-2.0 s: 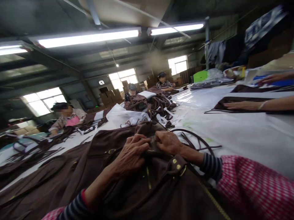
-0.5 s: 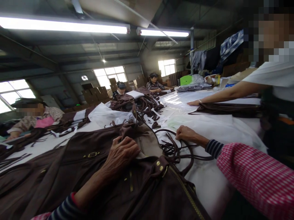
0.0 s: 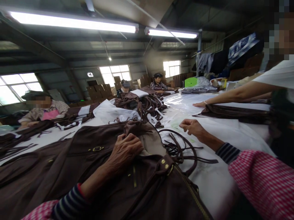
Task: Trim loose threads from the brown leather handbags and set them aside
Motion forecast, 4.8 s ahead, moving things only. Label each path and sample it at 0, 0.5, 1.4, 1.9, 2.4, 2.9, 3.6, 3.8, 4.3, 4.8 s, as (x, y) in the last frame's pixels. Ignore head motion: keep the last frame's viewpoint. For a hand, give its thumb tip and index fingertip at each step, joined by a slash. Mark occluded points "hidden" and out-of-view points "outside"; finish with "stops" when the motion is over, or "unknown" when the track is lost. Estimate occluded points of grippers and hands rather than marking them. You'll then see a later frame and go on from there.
brown leather handbag: (145, 174) (144, 177) (141, 180) (142, 182) (144, 184) (145, 185) (140, 186) stops
thin plastic tag fastener: hidden (177, 110) (146, 145) hidden hidden hidden hidden hidden hidden hidden
left hand: (144, 149)/(139, 152) (144, 150)/(140, 153) (144, 156)/(140, 162) (145, 175)/(144, 172) (146, 152)/(136, 163) (153, 158)/(148, 153) (147, 156)/(148, 154) (147, 155)/(149, 153) (142, 152)/(147, 149) (141, 148)/(143, 145)
right hand: (180, 126)/(182, 129) (175, 110)/(177, 111) (154, 148)/(155, 150) (155, 159)/(156, 160) (155, 157)/(156, 158) (155, 152)/(157, 154) (164, 154)/(159, 155) (164, 154)/(160, 161) (162, 153)/(159, 156) (161, 154)/(159, 152)

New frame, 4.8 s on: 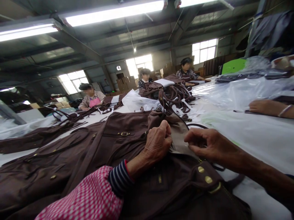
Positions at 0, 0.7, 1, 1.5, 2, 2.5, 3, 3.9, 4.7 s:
brown leather handbag: (168, 176) (168, 177) (168, 177) (168, 177) (166, 164) (163, 165) (167, 171) (167, 166) (167, 168)
left hand: (167, 138)/(169, 135) (167, 137)/(167, 134) (167, 138)/(168, 135) (168, 138)/(168, 134) (170, 144)/(169, 139) (165, 146)/(166, 146) (168, 138)/(170, 139) (186, 138)/(181, 141) (187, 142)/(182, 145)
right hand: (191, 148)/(187, 146) (193, 151)/(186, 147) (193, 150)/(186, 146) (191, 150)/(183, 145) (175, 149)/(170, 147) (172, 149)/(173, 150) (183, 146)/(176, 142) (184, 141)/(184, 142) (230, 131)/(225, 117)

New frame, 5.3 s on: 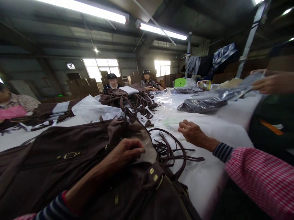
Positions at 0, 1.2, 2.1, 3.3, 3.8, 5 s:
brown leather handbag: (126, 183) (126, 181) (126, 177) (130, 196) (133, 193) (130, 192)
folded brown shoulder strap with white wrap: hidden hidden (143, 115) (151, 133) (147, 133) (150, 144)
thin plastic tag fastener: (145, 147) (145, 145) (144, 145) (142, 144) (142, 143) (139, 143)
right hand: (183, 132)/(181, 135) (183, 134)/(178, 132) (150, 121)/(147, 122) (148, 129)/(151, 128) (145, 129)/(147, 129) (144, 150)/(148, 142)

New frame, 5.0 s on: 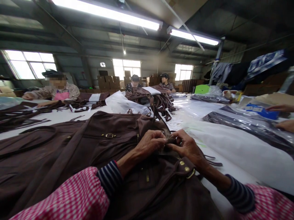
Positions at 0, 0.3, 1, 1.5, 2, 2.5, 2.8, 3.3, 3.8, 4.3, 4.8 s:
left hand: (168, 142)/(166, 144) (167, 141)/(165, 143) (165, 141)/(165, 143) (164, 145)/(166, 149) (164, 144)/(165, 148) (163, 145)/(165, 148) (162, 147)/(164, 137) (168, 136)/(167, 139) (166, 135)/(166, 139) (166, 140)/(166, 143) (167, 139)/(166, 144)
right hand: (168, 144)/(171, 139) (167, 143)/(169, 139) (173, 137)/(176, 133) (172, 143)/(167, 140) (174, 142)/(173, 145) (175, 142)/(174, 144) (171, 139)/(172, 140) (166, 133)/(169, 133) (167, 132)/(169, 135) (166, 134)/(169, 137) (167, 138)/(169, 141)

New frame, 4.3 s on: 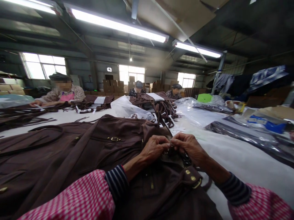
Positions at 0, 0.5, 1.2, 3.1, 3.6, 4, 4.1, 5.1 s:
brown leather handbag: (159, 182) (159, 181) (159, 180) (156, 176) (160, 175) (161, 182) (156, 181) (149, 183)
folded brown shoulder strap with white wrap: (178, 152) (178, 153) (178, 152) (162, 133) hidden hidden hidden hidden
left hand: (171, 146)/(171, 150) (172, 146)/(171, 151) (172, 145)/(170, 149) (160, 128)/(161, 132) (159, 127)/(159, 130) (155, 157)/(170, 150) (154, 160)/(167, 151) (167, 148)/(159, 153)
right hand: (171, 140)/(173, 144) (172, 145)/(174, 148) (171, 143)/(171, 145) (170, 144)/(164, 145) unknown

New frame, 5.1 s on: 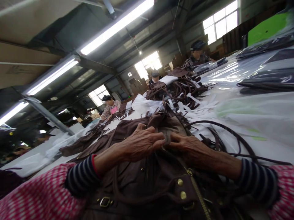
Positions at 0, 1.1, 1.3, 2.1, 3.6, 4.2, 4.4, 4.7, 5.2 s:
brown leather handbag: (154, 177) (161, 173) (159, 171) (161, 176) (156, 179) (153, 178) (152, 178) (151, 178) (151, 181)
left hand: (165, 143)/(162, 147) (159, 146)/(163, 149) (155, 143)/(159, 148) (155, 144)/(160, 147) (150, 148)/(154, 149) (144, 147)/(149, 154) (143, 147)/(147, 153) (142, 149)/(148, 154) (144, 152)/(147, 158)
right hand: (176, 149)/(166, 149) (178, 151)/(172, 153) (192, 126)/(184, 128) (259, 133)/(261, 138) (170, 144)/(171, 146) (174, 150)/(167, 154) (173, 148)/(165, 150) (174, 140)/(167, 137) (170, 147)/(165, 147)

